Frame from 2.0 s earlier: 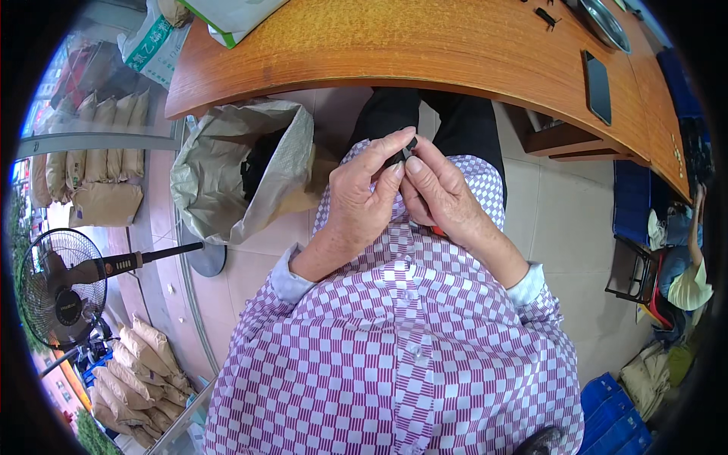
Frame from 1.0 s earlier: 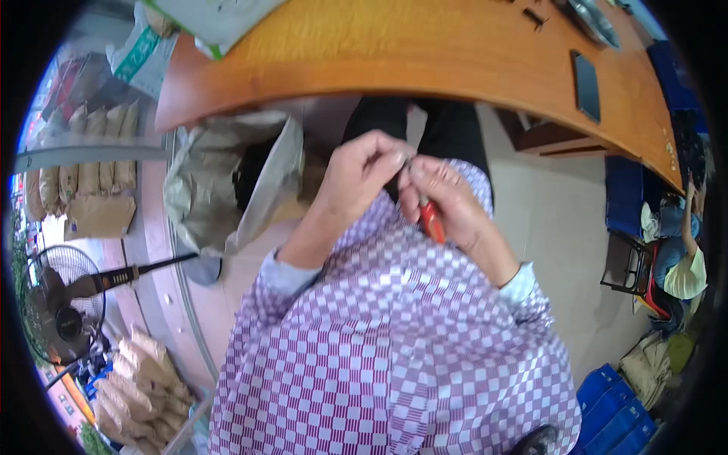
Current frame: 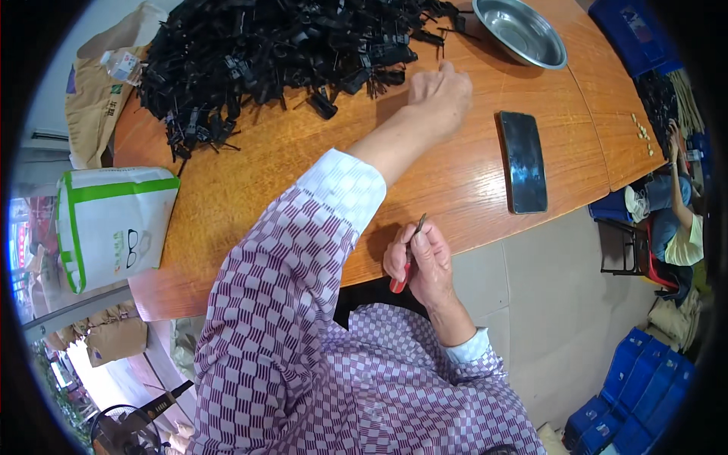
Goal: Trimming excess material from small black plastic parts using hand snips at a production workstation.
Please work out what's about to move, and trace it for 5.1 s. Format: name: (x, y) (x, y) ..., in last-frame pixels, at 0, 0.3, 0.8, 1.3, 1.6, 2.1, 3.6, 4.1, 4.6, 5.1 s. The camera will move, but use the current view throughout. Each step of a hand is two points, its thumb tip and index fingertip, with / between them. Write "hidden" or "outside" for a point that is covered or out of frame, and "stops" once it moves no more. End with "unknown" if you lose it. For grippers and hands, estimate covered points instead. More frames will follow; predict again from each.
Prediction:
red-handled trimming knife: (405, 264) (411, 266) (349, 298) (333, 315) (329, 308) (345, 339) (349, 315) (335, 293) (309, 298) (315, 321)
small black plastic part: (418, 132) (416, 140) (314, 289) (302, 313) (302, 308) (315, 300) (311, 309) (313, 303) (292, 299) (205, 341)
left hand: (458, 100)/(453, 90) (413, 147)/(406, 142) (325, 305)/(323, 299) (316, 316)/(306, 293) (315, 312)/(306, 285) (319, 304)/(316, 280) (313, 309)/(310, 276) (332, 306)/(321, 282) (308, 301)/(297, 286) (225, 339)/(215, 331)
right hand: (421, 233)/(406, 239) (434, 221)/(410, 220) (334, 262)/(320, 269) (314, 298)/(305, 288) (324, 304)/(312, 281) (329, 309)/(312, 288) (324, 293)/(323, 288) (331, 303)/(329, 305) (310, 303)/(312, 302) (279, 286)/(276, 290)

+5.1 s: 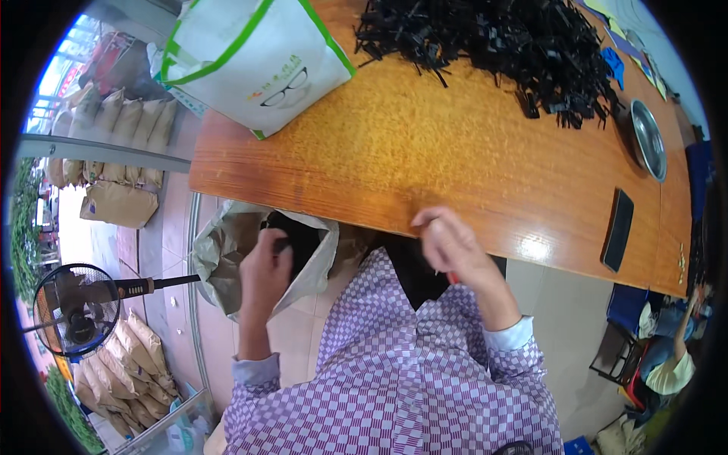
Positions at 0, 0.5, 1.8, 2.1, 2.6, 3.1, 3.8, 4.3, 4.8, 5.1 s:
red-handled trimming knife: (450, 271) (469, 241) (474, 237) (476, 237) (474, 251) (478, 266) (445, 250) (440, 247) (461, 270) (463, 281)
small black plastic part: (529, 105) (529, 105) (518, 110) (489, 118) (448, 226) (446, 272) (427, 241) (426, 240) (416, 223) (435, 255)
left hand: (293, 253)/(287, 239) (564, 449)/(611, 427) (522, 103)/(520, 83) (485, 124)/(479, 112) (446, 245)/(446, 219) (438, 300)/(439, 267) (435, 257)/(435, 224) (431, 253)/(437, 229) (423, 236)/(425, 209) (430, 255)/(445, 229)
right hand: (434, 221)/(418, 225) (484, 184)/(459, 185) (476, 192)/(457, 190) (496, 185)/(476, 177) (474, 205)/(459, 204) (461, 258)/(453, 252) (451, 254)/(440, 253) (444, 252)/(435, 257) (453, 245)/(443, 239) (459, 255)/(450, 237)

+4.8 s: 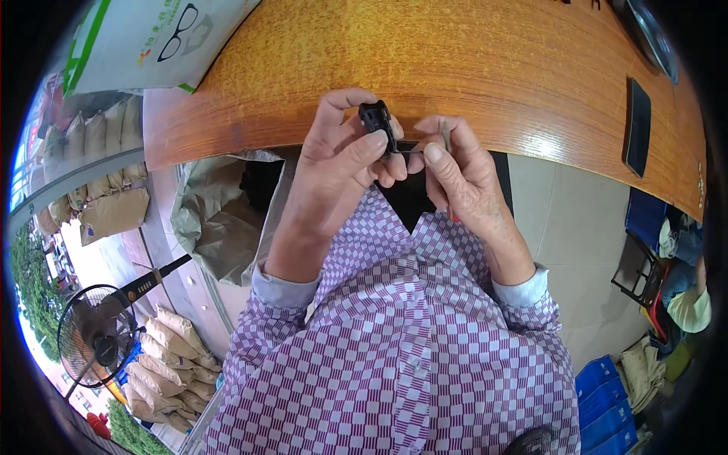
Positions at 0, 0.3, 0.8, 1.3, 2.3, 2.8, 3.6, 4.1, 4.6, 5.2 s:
red-handled trimming knife: (449, 176) (452, 190) (471, 157) (461, 216) (461, 174) (460, 175) (474, 128) (469, 146) (480, 169) (424, 218)
small black plastic part: (378, 125) (409, 163) (431, 174) (440, 138) hidden hidden (379, 79) (372, 136) (364, 196) (380, 243)
small black plastic part: hidden hidden hidden hidden hidden outside (417, 108) (435, 130) (425, 174) (406, 245)
left hand: (383, 138)/(380, 103) (394, 161)/(414, 124) (440, 187)/(453, 143) (433, 154)/(442, 114) outside outside (400, 69)/(399, 57) (403, 117)/(398, 118) (401, 195)/(395, 151) (412, 262)/(409, 203)
right hand: (430, 144)/(418, 138) (437, 156)/(425, 134) (440, 168)/(438, 160) (460, 148)/(424, 127) (452, 102)/(422, 91) (450, 101)/(424, 89) (460, 69)/(466, 52) (432, 130)/(447, 110) (442, 166)/(446, 155) (404, 239)/(409, 230)

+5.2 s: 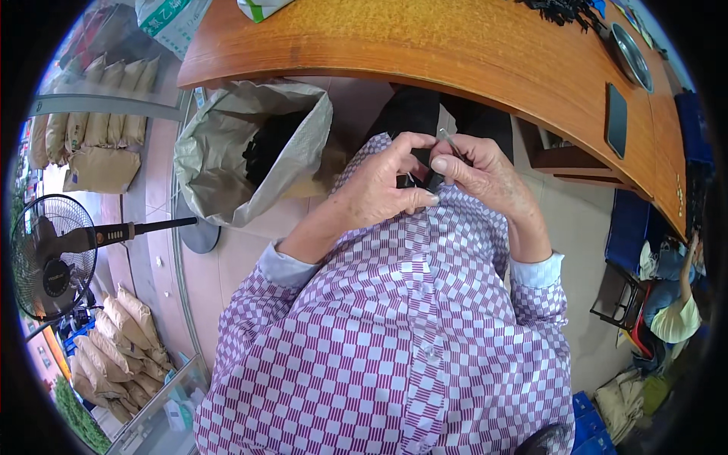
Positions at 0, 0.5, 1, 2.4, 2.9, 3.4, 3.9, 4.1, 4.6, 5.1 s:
red-handled trimming knife: (453, 148) (442, 142) (463, 215) (467, 206) (468, 220) (420, 163) (411, 143) (398, 135) (519, 107) (521, 107)
small black plastic part: (403, 181) (400, 181) (395, 174) (402, 202) (412, 179) hidden hidden hidden hidden hidden
small black plastic part: (433, 174) (427, 170) (425, 160) (442, 172) (435, 164) (408, 157) (400, 140) (374, 128) (248, 146) hidden
left hand: (432, 202)/(435, 147) (428, 192)/(427, 147) (424, 178)/(433, 144) (431, 173)/(445, 140) (433, 185)/(442, 145) (412, 172)/(414, 140) (404, 153)/(403, 124) (373, 137)/(369, 113) (248, 151)/(246, 145) (383, 11)/outside
right hand: (435, 162)/(435, 165) (433, 151)/(421, 161) (447, 153)/(424, 150) (454, 166)/(437, 162) (449, 166)/(436, 173) (428, 166)/(411, 169) (411, 150)/(404, 152) (412, 139)/(402, 138) (525, 60)/(504, 61) (536, 73)/(518, 68)

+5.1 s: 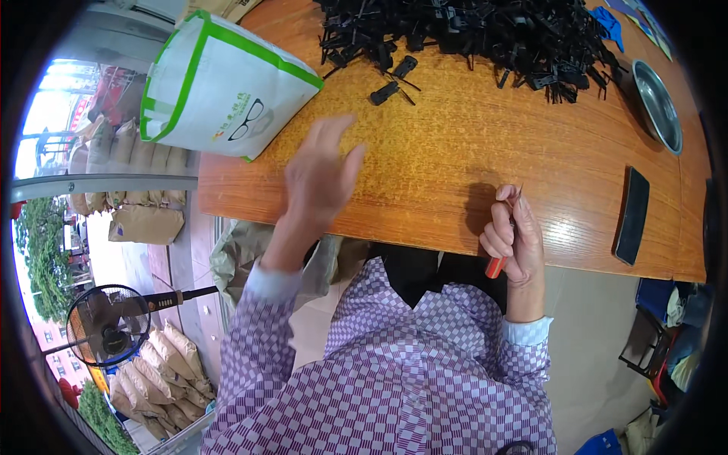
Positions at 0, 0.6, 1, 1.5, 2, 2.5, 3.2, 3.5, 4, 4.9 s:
red-handled trimming knife: (499, 250) (479, 246) (472, 266) (479, 263) (461, 241) (456, 230) (442, 247) (442, 248) (463, 325) (474, 274)
small black plastic part: (384, 93) (436, 215) (435, 256) (448, 245) (452, 234) (454, 232) (432, 242) (435, 253) (420, 289) (436, 286)
left hand: (353, 149)/(345, 126) (425, 214)/(434, 194) (430, 262)/(445, 234) (450, 261)/(458, 225) (449, 246)/(455, 222) (444, 239)/(451, 218) (432, 244)/(438, 226) (433, 248)/(439, 233) (420, 282)/(436, 246) (442, 290)/(460, 262)
right hand: (524, 198)/(503, 197) (487, 184)/(465, 185) (458, 243)/(450, 242) (462, 243)/(460, 235) (465, 244)/(451, 247) (454, 238)/(445, 241) (443, 252)/(432, 250) (441, 256)/(432, 252) (468, 294)/(457, 276) (444, 274)/(448, 262)

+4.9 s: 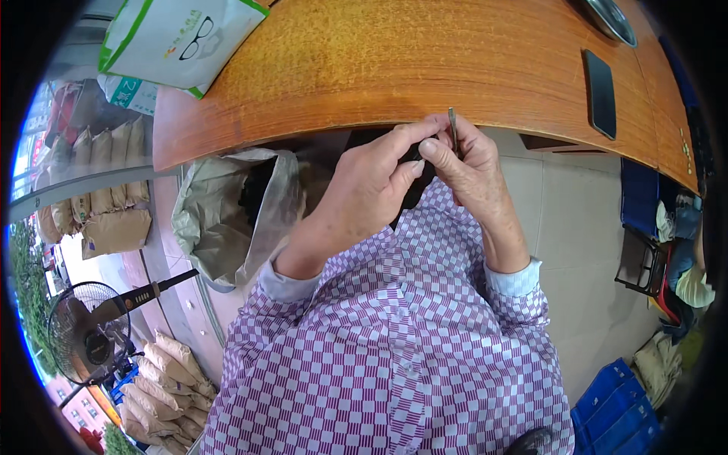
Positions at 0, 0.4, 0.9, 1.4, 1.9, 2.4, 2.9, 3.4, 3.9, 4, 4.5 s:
red-handled trimming knife: (455, 142) (437, 176) (430, 164) (382, 85) (366, 3) (412, 117) (460, 132) (424, 113) (432, 147) (407, 100) (423, 105)
small black plastic part: (414, 152) (408, 112) (409, 100) (373, 83) (337, 124) (378, 141) (382, 133) (385, 126) stops
small black plastic part: outside outside outside outside outside (401, 73) (430, 92) (415, 93) (393, 85) (390, 90) (419, 93)
left hand: (423, 166)/(435, 127) (405, 130)/(410, 94) (403, 116)/(409, 82) (375, 94)/(372, 65) (321, 83)/(341, 87) (384, 81)/(400, 73) (427, 118)/(424, 91) (419, 122)/(422, 88) (402, 112)/(405, 81) (399, 112)/(403, 81) (417, 116)/(420, 83)
right hand: (421, 144)/(423, 137) (435, 112)/(404, 111) (417, 107)/(394, 101) (382, 84)/(376, 89) (369, 13)/(380, 8) (414, 124)/(420, 114) (452, 134)/(446, 124) (429, 106)/(412, 99) (408, 100)/(395, 94) (405, 101)/(394, 95) (432, 105)/(408, 101)

